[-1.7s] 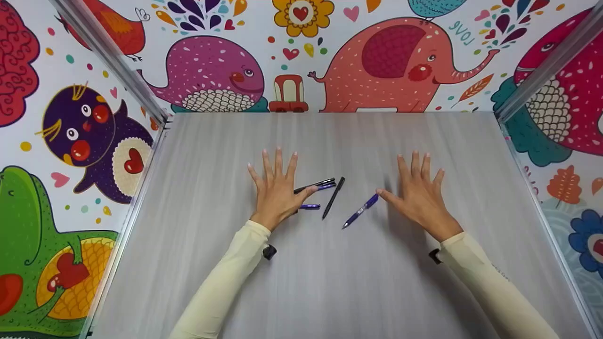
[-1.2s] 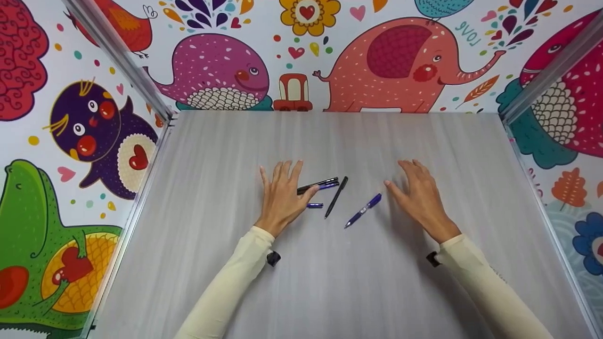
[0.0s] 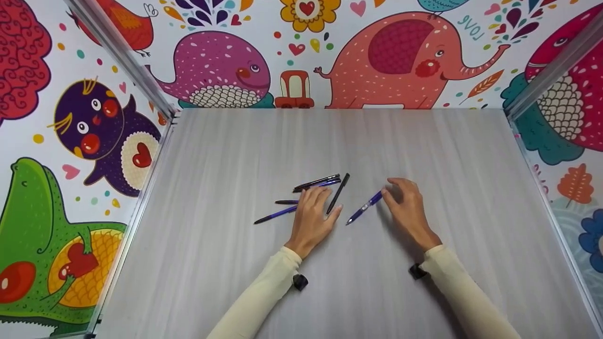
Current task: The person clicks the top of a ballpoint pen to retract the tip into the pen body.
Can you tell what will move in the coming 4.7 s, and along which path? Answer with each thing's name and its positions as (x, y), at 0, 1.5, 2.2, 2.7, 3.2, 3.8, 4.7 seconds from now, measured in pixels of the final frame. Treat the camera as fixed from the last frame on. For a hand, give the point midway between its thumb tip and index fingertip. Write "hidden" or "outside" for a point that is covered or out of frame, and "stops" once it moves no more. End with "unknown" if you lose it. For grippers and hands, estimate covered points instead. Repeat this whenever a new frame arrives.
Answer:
left hand: (337, 203) (359, 220) stops

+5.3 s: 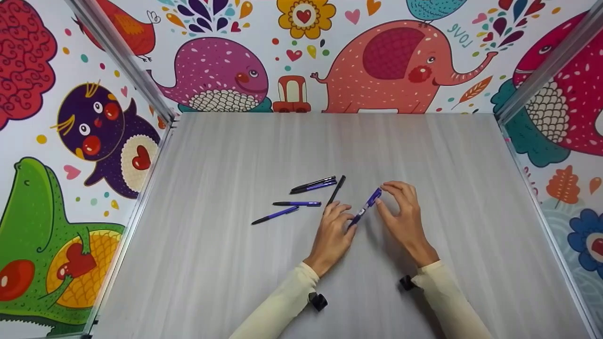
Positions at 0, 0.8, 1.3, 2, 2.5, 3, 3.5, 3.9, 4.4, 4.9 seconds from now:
blue click pen with white label: (364, 210) (364, 212) (365, 215) (363, 217) (361, 216) (356, 212) (351, 208) stops
left hand: (355, 226) (361, 230) (363, 235) (363, 238) (361, 236) (357, 229) (352, 224) (350, 223) stops
right hand: (379, 198) (373, 198) (372, 199) (368, 200) (363, 202) (358, 199) (351, 195) stops

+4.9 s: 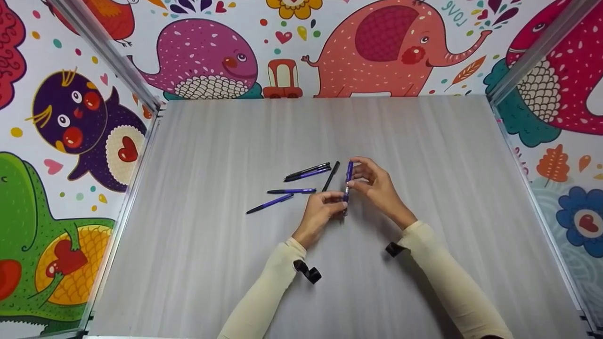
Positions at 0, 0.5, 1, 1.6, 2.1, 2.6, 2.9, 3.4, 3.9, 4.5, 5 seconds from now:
blue click pen with white label: (347, 190) (347, 189) (345, 187) (346, 188) (354, 189) (361, 189) (363, 189) (369, 188) stops
left hand: (347, 205) (344, 206) (337, 201) (334, 199) (343, 198) (351, 200) (353, 198) (356, 198) (358, 196) (356, 196) (343, 198)
right hand: (348, 176) (358, 172) (363, 173) (367, 185) (372, 187) (379, 185) (381, 185) (385, 186) (387, 185) (386, 182) (377, 180)

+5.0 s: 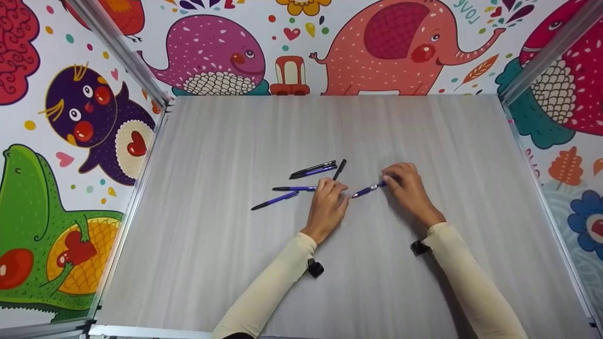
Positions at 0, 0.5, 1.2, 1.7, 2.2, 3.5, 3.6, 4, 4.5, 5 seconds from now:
black ballpoint pen: (334, 179) (334, 179) (334, 179) (334, 179) (335, 178) (350, 181) (352, 180) (354, 182) (355, 185) (356, 187)
left hand: (348, 197) (334, 193) (333, 192) (331, 192) (331, 191) (346, 195) (347, 195) (351, 197) (355, 198) (356, 201)
right hand: (383, 179) (371, 177) (354, 173) (349, 171) (345, 169) (362, 167) (362, 167) (363, 166) (362, 165) (359, 170)

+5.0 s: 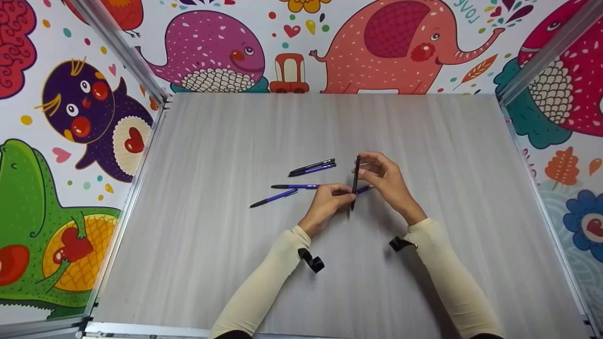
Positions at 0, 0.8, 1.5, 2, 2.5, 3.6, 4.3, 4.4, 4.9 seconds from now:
black ballpoint pen: (355, 186) (356, 187) (356, 186) (353, 187) (351, 186) (356, 189) (365, 195) stops
right hand: (358, 168) (355, 173) (355, 173) (352, 174) (355, 172) (375, 184) (384, 197) (385, 199) (387, 202)

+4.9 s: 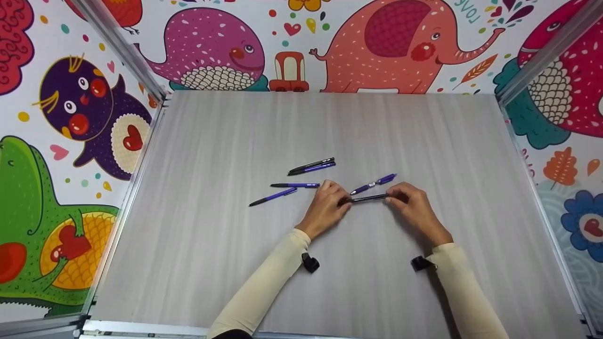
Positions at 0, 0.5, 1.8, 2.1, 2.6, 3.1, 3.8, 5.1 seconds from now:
left hand: (351, 206) (349, 205) (347, 205) (348, 205) (341, 201) (321, 202) (285, 199) (281, 188)
right hand: (386, 202) (387, 204) (387, 202) (388, 202) (387, 196) (366, 195) (341, 192) (315, 190)

